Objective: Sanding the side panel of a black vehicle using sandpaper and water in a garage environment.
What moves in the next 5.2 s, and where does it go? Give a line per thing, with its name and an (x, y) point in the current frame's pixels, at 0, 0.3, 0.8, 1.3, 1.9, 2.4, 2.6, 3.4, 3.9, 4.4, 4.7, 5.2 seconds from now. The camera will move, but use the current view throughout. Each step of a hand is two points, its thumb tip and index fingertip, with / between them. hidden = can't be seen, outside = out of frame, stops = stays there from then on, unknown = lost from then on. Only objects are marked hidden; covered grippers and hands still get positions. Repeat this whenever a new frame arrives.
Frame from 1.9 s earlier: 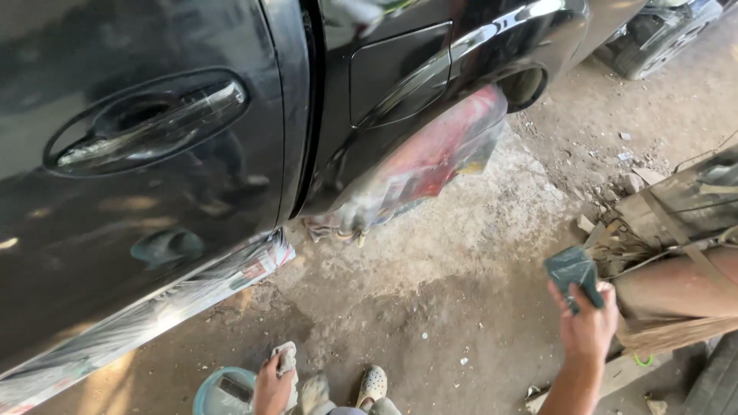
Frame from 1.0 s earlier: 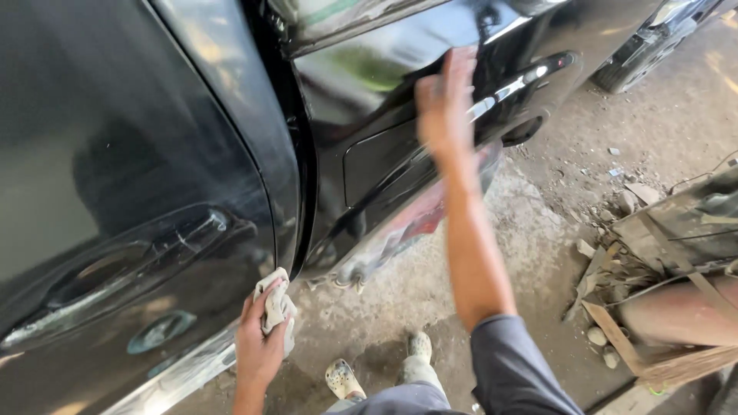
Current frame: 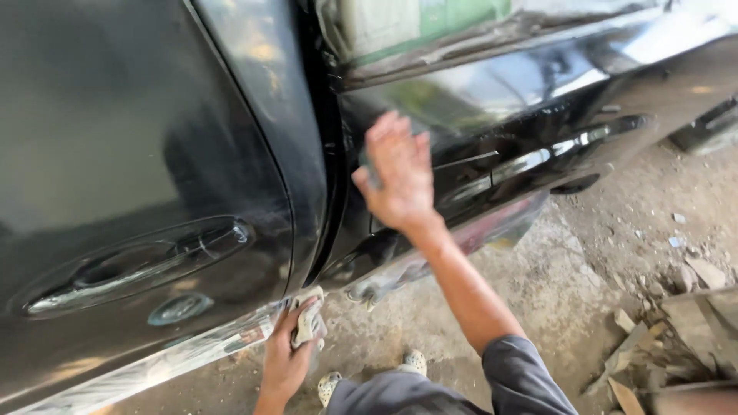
dark green sandpaper piece: (376, 167) (363, 195) (353, 161) (358, 155) (406, 118) (349, 149) (492, 105) (540, 122) (439, 164) (476, 143) (378, 202) (381, 165)
crumpled beige rag: (308, 319) (291, 339) (312, 341) (313, 330) (308, 329) (322, 331) (299, 347) (308, 345) (314, 345) (315, 346) (322, 340) (309, 347)
left hand: (314, 331)/(311, 299) (301, 349)/(296, 323) (316, 344)/(313, 321) (318, 333)/(317, 311) (315, 332)/(316, 308) (320, 332)/(322, 310) (306, 343)/(304, 320) (315, 345)/(317, 320) (317, 348)/(317, 322) (318, 348)/(318, 324) (323, 345)/(321, 321) (312, 350)/(309, 326)
right hand: (369, 156)/(393, 112) (334, 203)/(356, 165) (330, 187)/(342, 141) (345, 169)/(362, 119) (369, 130)/(410, 93) (335, 152)/(347, 107) (450, 102)/(489, 65) (488, 128)/(542, 107) (440, 161)/(496, 149) (467, 145)/(524, 125) (383, 190)/(432, 163) (375, 174)/(413, 131)

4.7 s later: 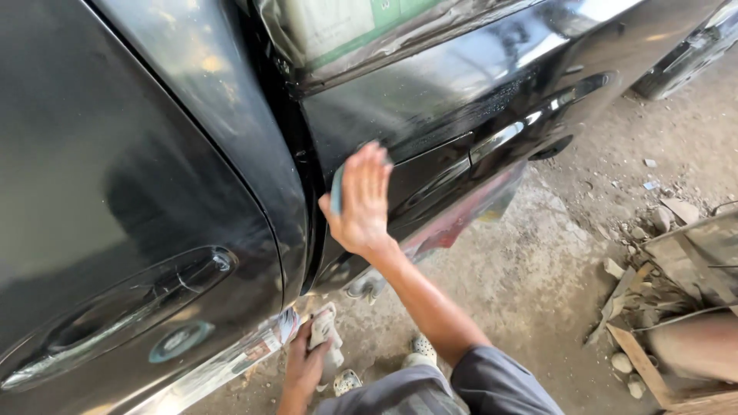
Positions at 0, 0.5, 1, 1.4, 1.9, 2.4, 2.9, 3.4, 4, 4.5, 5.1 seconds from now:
dark green sandpaper piece: (346, 187) (342, 150) (432, 80) (432, 64) (366, 118) (417, 117) (543, 19) (507, 27) (506, 47) (573, 20) (492, 40)
crumpled beige rag: (325, 334) (314, 344) (301, 347) (299, 331) (327, 319) (354, 299) (381, 265) (420, 248) (423, 241) (380, 147) (461, 128)
left hand: (327, 339)/(321, 317) (317, 346)/(310, 324) (307, 343)/(301, 319) (307, 329)/(301, 306) (328, 317)/(322, 296) (358, 309)/(353, 283) (390, 271)/(382, 248) (427, 254)/(419, 231) (429, 249)/(422, 223) (385, 157)/(383, 121) (460, 140)/(467, 107)
right hand: (349, 174)/(390, 137) (338, 160)/(364, 109) (391, 94)/(427, 55) (388, 82)/(425, 38) (351, 134)/(388, 85) (415, 123)/(451, 87) (507, 39)/(537, 4) (483, 43)/(516, 3) (491, 52)/(518, 8) (546, 15)/outside (496, 41)/outside

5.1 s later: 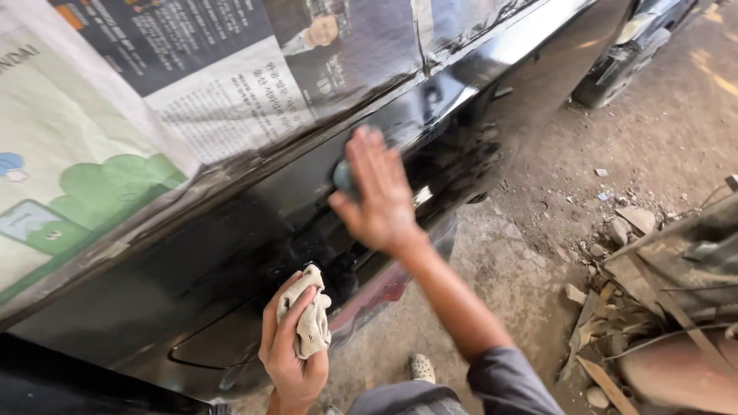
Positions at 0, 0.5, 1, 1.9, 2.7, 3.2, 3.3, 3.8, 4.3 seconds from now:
dark green sandpaper piece: (351, 175) (437, 95) (396, 122) (370, 151) (401, 132) (458, 98) (448, 91) (416, 98) (334, 356)
crumpled beige rag: (306, 311) (353, 295) (373, 295) (361, 312) (356, 315) (343, 322) (348, 318) (343, 353) outside
left hand: (310, 320)/(307, 288) (360, 294)/(348, 268) (383, 298)/(370, 271) (370, 314)/(356, 288) (367, 319)/(350, 294) (356, 324)/(342, 298) (362, 325)/(348, 299) (361, 349)/(339, 333) (410, 413)/(363, 407)
right hand: (358, 173)/(386, 123) (410, 108)/(430, 70) (382, 144)/(399, 101) (371, 159)/(379, 112) (399, 135)/(432, 86) (442, 112)/(457, 74) (427, 116)/(446, 79) (406, 109)/(414, 89) (332, 350)/(295, 331)

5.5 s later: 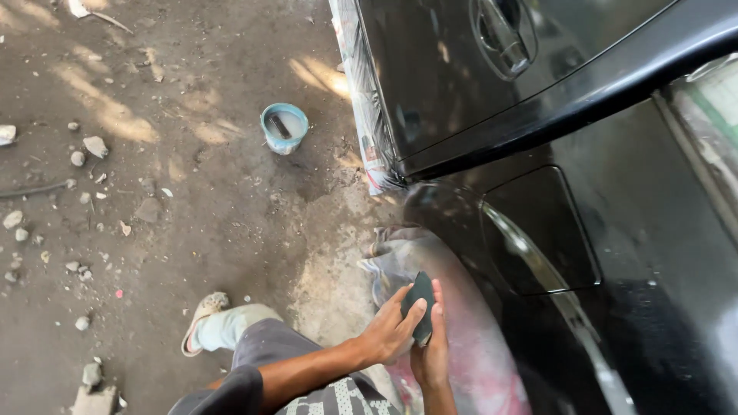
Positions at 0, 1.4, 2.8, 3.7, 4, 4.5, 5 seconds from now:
dark green sandpaper piece: (420, 307) (354, 258) (552, 193) (537, 192) (514, 146) (546, 220) (557, 289)
crumpled beige rag: hidden (354, 310) outside (602, 385) (597, 389) (562, 373) (592, 397)
left hand: (422, 302)/(420, 290) (350, 243)/(365, 235) (574, 218)/(560, 178) (556, 219)/(530, 183) (538, 165)/(510, 137) (565, 240)/(540, 202) (569, 285)/(546, 242)
right hand: (439, 308)/(435, 284) (340, 314)/(360, 287) outside (561, 377)/(613, 355) (558, 386)/(609, 362) (534, 372)/(578, 343) (563, 397)/(614, 377)

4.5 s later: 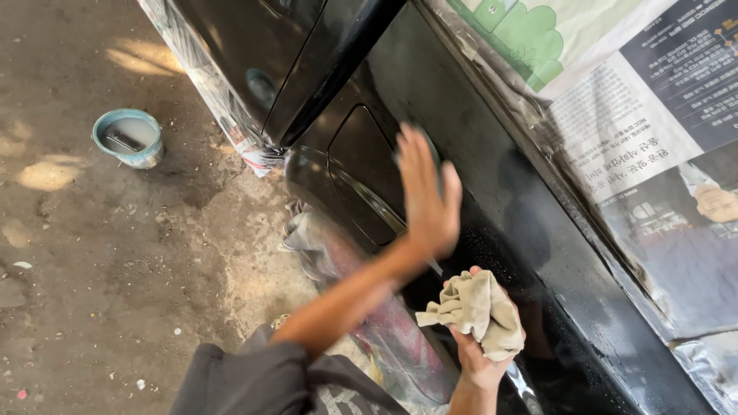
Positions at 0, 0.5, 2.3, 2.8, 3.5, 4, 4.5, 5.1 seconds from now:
dark green sandpaper piece: (427, 156) (457, 226) (462, 246) (504, 314) (480, 300) (510, 358) (465, 280) (507, 336)
crumpled beige rag: (479, 311) (513, 320) hidden hidden outside outside outside outside
left hand: (451, 171)/(415, 138) (467, 218)/(433, 180) (496, 264)/(467, 236) (520, 316)/(493, 277) (500, 312)/(472, 274) (522, 362)/(507, 322) (487, 298)/(464, 262) (513, 327)/(483, 286)
right hand: (453, 322)/(488, 274) (487, 333)/(530, 292) unknown

